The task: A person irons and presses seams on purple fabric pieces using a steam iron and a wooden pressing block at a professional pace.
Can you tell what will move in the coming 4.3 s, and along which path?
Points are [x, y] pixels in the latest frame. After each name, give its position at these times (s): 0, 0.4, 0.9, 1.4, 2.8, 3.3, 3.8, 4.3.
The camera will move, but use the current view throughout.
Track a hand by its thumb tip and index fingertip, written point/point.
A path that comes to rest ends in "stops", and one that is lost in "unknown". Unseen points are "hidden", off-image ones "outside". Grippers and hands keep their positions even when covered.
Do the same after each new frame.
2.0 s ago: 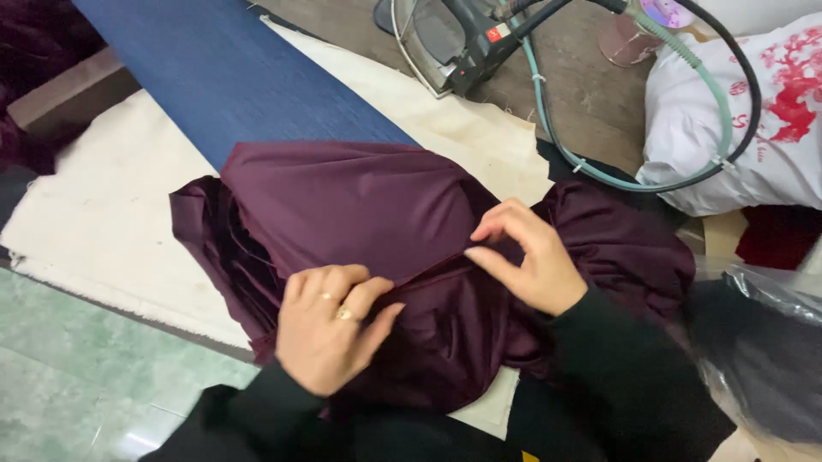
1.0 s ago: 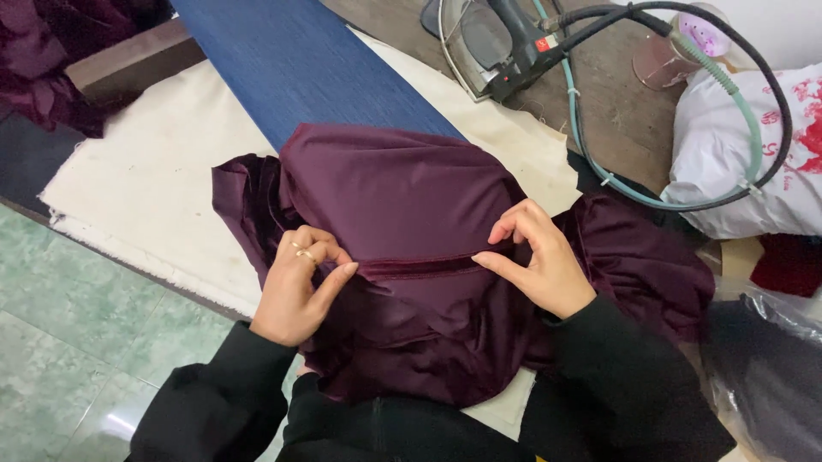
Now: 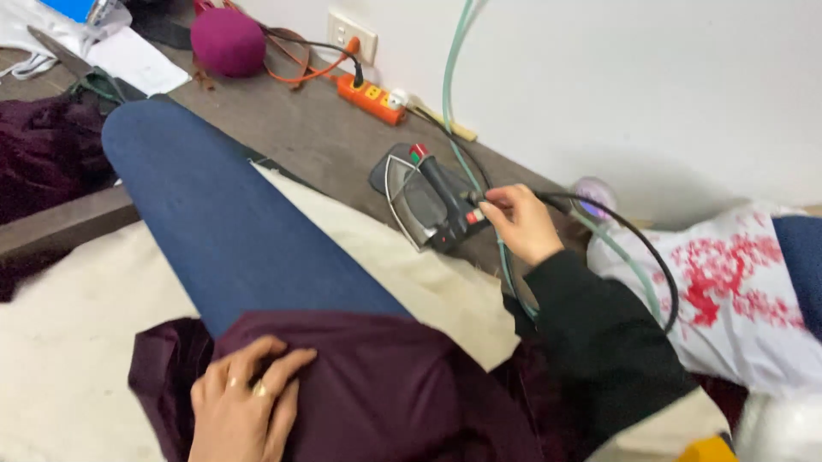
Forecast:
steam iron: [433, 199] [425, 208] [543, 327] outside outside outside [561, 400] [464, 253]
dark wooden pressing block: [64, 228] [64, 228] [64, 228] [64, 228] [64, 228] [126, 223] [69, 380] outside
left hand: [296, 387]/[309, 351] [291, 403]/[310, 357] [290, 400]/[307, 360] outside/[357, 437] [87, 259]/[76, 229] [137, 256]/[82, 241] outside outside
right hand: [484, 206]/[488, 199] [416, 175]/[427, 193] [558, 286]/[576, 340] outside outside outside [565, 341]/[603, 401] [458, 217]/[475, 236]

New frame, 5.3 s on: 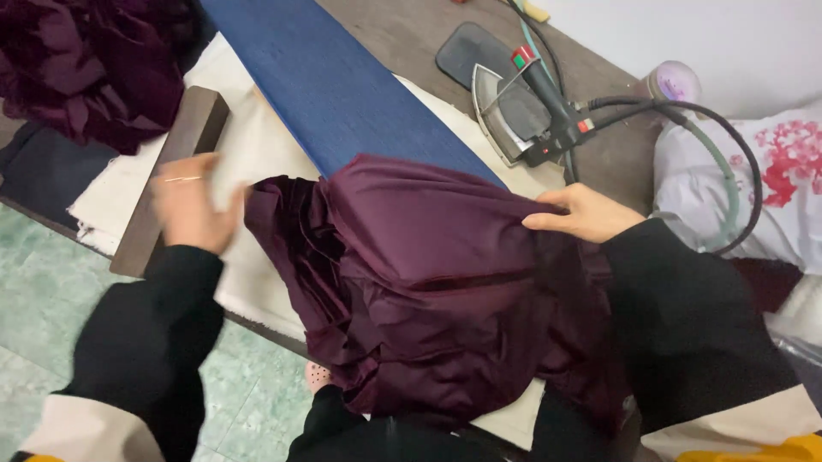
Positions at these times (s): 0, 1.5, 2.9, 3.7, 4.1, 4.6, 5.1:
purple fabric garment with seams: [437, 282] [446, 293] [444, 296] [442, 304] [451, 299] [446, 293] [452, 297]
left hand: [243, 184]/[218, 158] [404, 261]/[392, 261] [390, 226]/[412, 228] [418, 235]/[404, 233] [415, 232]/[401, 228] [400, 219]/[383, 216] [414, 239]/[397, 236]
right hand: [524, 219]/[530, 228] [550, 183]/[550, 187] [547, 266]/[541, 253] [523, 235]/[519, 228] [542, 227]/[552, 231] [543, 213]/[551, 216] [561, 229]/[565, 230]

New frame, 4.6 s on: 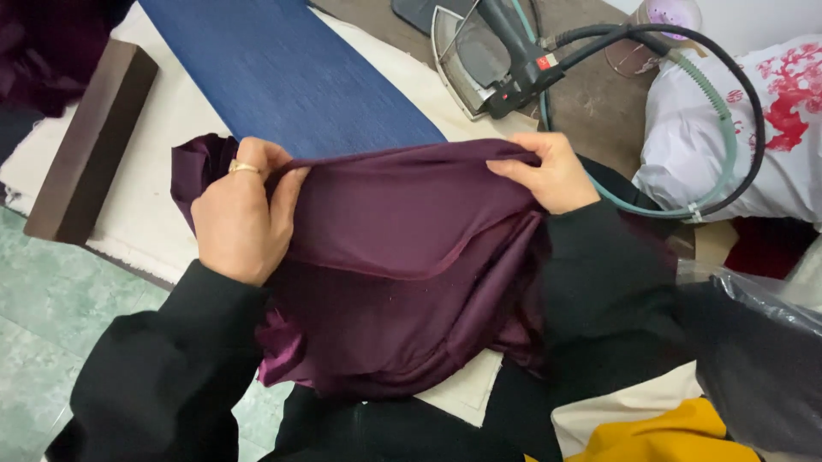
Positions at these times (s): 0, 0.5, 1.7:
left hand: [302, 171]/[282, 168] [308, 192]/[288, 187] [397, 282]/[389, 255]
right hand: [481, 163]/[491, 166] [499, 181]/[504, 182] [481, 177]/[475, 171]

